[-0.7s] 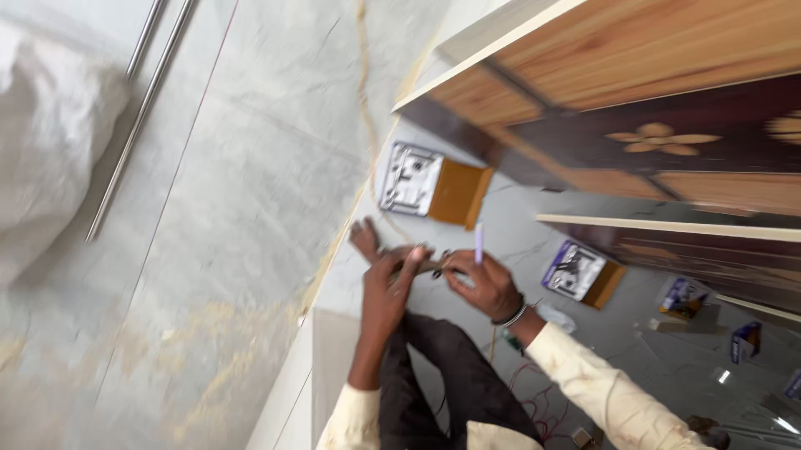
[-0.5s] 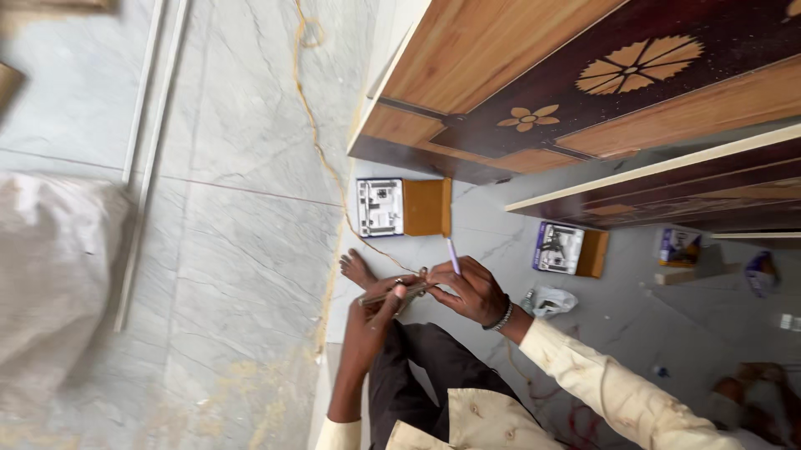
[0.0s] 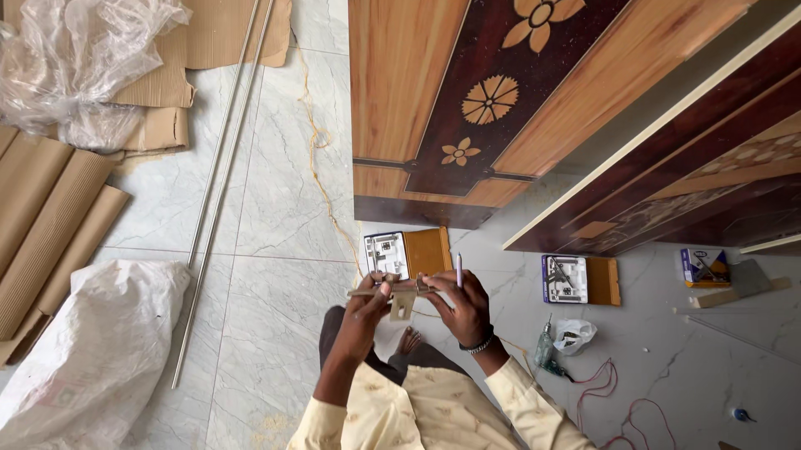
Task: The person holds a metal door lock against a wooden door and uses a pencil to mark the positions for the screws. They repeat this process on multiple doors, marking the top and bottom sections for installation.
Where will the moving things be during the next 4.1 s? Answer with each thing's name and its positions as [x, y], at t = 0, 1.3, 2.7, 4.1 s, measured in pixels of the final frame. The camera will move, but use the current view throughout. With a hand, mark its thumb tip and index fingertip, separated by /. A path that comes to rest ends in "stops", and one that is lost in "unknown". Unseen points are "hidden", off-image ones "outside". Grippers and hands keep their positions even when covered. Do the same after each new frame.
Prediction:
metal sliding door lock: [403, 290] [368, 91] [370, 83] [369, 76]
light purple pencil: [458, 271] [398, 71] [396, 65] [401, 54]
left hand: [385, 283]/[395, 280] [361, 75]/[359, 79] [360, 69]/[355, 71] [360, 67]/[356, 72]
right hand: [423, 293]/[428, 278] [370, 86]/[370, 72] [373, 74]/[374, 63] [374, 62]/[376, 52]

